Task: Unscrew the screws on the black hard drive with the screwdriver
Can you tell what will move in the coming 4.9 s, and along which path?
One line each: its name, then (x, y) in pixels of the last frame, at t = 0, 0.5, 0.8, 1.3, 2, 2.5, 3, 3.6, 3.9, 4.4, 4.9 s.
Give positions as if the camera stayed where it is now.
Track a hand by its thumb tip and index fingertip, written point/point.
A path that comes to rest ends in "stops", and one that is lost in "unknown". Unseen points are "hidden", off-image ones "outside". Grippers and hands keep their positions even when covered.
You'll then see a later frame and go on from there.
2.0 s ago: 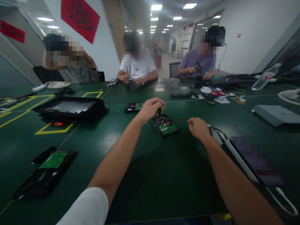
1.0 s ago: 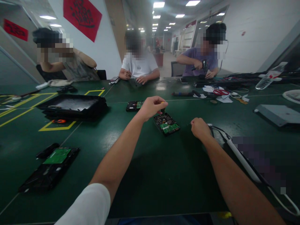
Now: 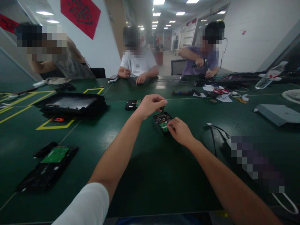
left hand: (168, 101)/(166, 102) (168, 102)/(167, 103) (168, 102)/(166, 103) (166, 98)/(165, 100) (163, 96)/(160, 100) (166, 100)/(163, 103) stops
right hand: (169, 125)/(169, 126) (165, 128)/(164, 129) (166, 128)/(165, 129) (172, 122)/(174, 119) (171, 124)/(178, 123) stops

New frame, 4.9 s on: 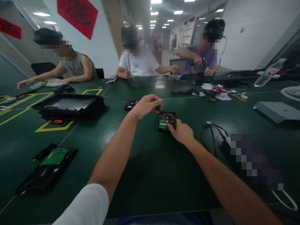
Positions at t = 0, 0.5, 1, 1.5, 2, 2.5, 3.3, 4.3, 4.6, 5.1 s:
left hand: (163, 100)/(161, 103) (164, 100)/(161, 103) (164, 101)/(161, 103) (164, 100)/(161, 103) (164, 100)/(160, 103) (164, 100)/(161, 103) (164, 101)/(164, 103) (164, 105)/(167, 102) stops

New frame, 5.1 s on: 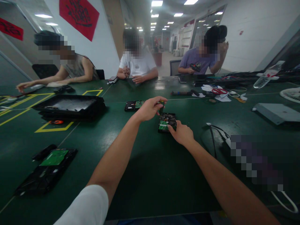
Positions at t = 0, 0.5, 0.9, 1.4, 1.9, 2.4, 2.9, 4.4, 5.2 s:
left hand: (163, 106)/(168, 102) (162, 105)/(165, 100) (163, 105)/(165, 101) (164, 105)/(164, 101) (165, 106)/(168, 103) (164, 102)/(164, 104) (165, 104)/(165, 106) (164, 103)/(165, 108) (165, 104)/(167, 108)

